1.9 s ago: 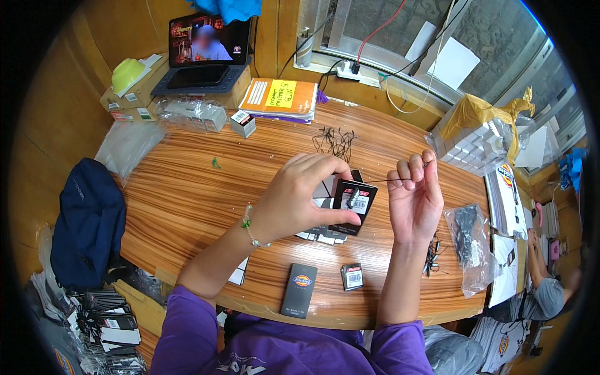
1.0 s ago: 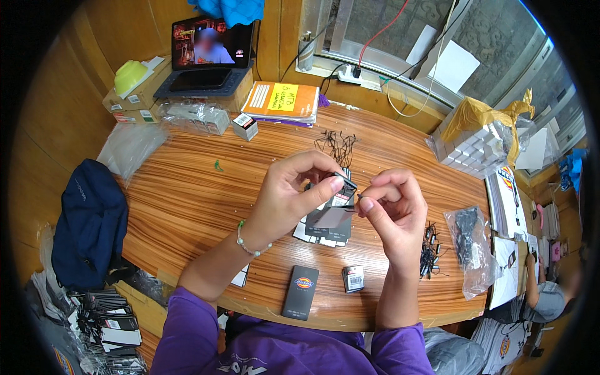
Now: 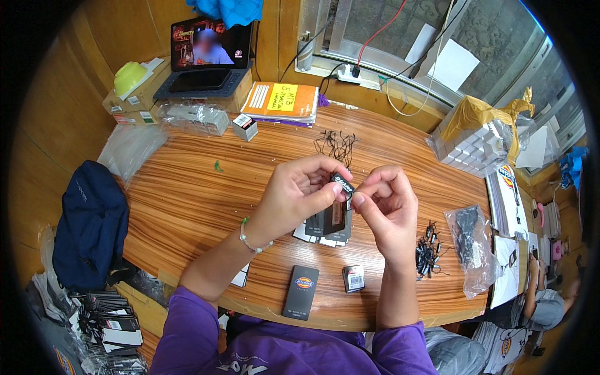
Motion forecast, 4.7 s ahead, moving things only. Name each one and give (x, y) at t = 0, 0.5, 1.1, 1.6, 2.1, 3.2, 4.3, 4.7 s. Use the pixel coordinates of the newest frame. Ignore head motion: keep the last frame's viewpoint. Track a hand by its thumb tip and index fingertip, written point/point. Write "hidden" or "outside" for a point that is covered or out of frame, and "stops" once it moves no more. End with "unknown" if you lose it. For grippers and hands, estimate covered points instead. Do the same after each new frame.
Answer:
black hang tag set with barcode and string: (336, 215) (325, 212) (315, 219) (311, 229) (325, 225) (331, 214) (345, 209) (345, 209)
left hand: (338, 188)/(347, 175) (330, 184)/(340, 177) (325, 192)/(333, 184) (328, 205)/(336, 194) (333, 189)/(339, 167) (316, 195)/(317, 182) (302, 295)/(302, 261) (298, 287)/(303, 262)
right hand: (356, 196)/(366, 181) (346, 200)/(358, 185) (335, 212)/(342, 204) (335, 220)/(344, 216) (336, 199)/(335, 193) (366, 118)/(359, 117) (368, 209)/(363, 199) (360, 284)/(365, 266)

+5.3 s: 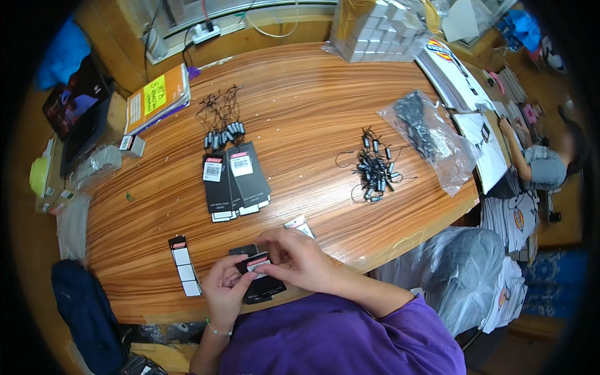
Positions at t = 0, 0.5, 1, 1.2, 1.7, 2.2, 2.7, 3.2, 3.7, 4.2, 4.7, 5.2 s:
black Dickies hang tag: (260, 275) (208, 233) (206, 213) (202, 207) (232, 207) (178, 188) (183, 195) (197, 191) (160, 158) (164, 166) (163, 152) (158, 149)
small barcode tag: (258, 265) (197, 223) (198, 204) (191, 199) (226, 197) (172, 172) (173, 176) (189, 171) (157, 153) (158, 159) hidden hidden
black string tag fastener: hidden (379, 199) (402, 163) (426, 148) (301, 149) (196, 119) (210, 84) (218, 88) (172, 147) (169, 147) (179, 135) (188, 123)
left hand: (251, 274)/(238, 251) (187, 229)/(166, 199) (195, 203)/(177, 165) (191, 200)/(178, 163) (224, 195)/(232, 171) (169, 171)/(171, 153) (170, 174)/(174, 155) (186, 166)/(188, 150) (160, 156)/(145, 134) (161, 162)/(152, 140) (161, 166)/(156, 147) (177, 170)/(180, 154)
right hand: (268, 258)/(270, 236) (380, 204)/(382, 197) (411, 162)/(412, 150) (431, 146)/(431, 133) (305, 138)/(298, 126) (205, 110)/(188, 110) (224, 68)/(216, 70) (240, 54)/(236, 43) (176, 144)/(177, 137) (174, 146)/(174, 136) (169, 143)/(169, 131) (190, 105)/(188, 109)

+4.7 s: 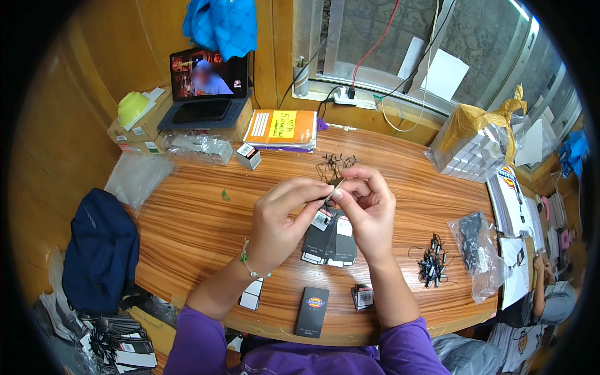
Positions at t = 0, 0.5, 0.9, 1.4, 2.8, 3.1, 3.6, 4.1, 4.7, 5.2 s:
black Dickies hang tag: (331, 195) (320, 189) (347, 224) (353, 240) (339, 239) (339, 242) (324, 224) (330, 224) (338, 213) (352, 225)
black string tag fastener: (343, 189) (351, 184) (372, 208) (381, 204) (340, 194) (341, 194) (335, 187) (334, 191) (366, 184) (365, 194)
narrow black tag with white panels: (252, 292) (252, 292) (252, 292) (258, 283) (333, 210) (346, 200) (349, 190) (348, 191) (355, 198) (353, 215)
left hand: (317, 202)/(327, 188) (324, 211)/(338, 203) (302, 228)/(306, 193) (256, 277)/(258, 251) (322, 199)/(322, 183) (324, 200)/(327, 188) (321, 195)/(327, 188) (321, 202)/(328, 192) (321, 202)/(328, 200) (339, 214)/(336, 201)
right hand: (337, 191)/(341, 183) (360, 172)/(355, 173) (394, 167)/(389, 162) (399, 176)/(395, 164) (343, 192)/(351, 180) (343, 196)/(352, 180) (337, 193)/(346, 173) (341, 192)/(346, 176) (406, 160)/(399, 161) (415, 169)/(404, 167)

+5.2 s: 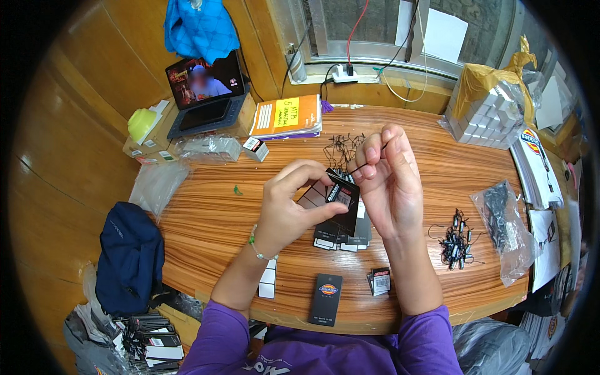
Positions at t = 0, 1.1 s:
black Dickies hang tag: (343, 207) (336, 221)
black string tag fastener: (354, 172) (321, 185)
left hand: (334, 196)/(328, 183) (319, 191)/(317, 177)
right hand: (403, 137)/(391, 136) (339, 187)/(342, 174)

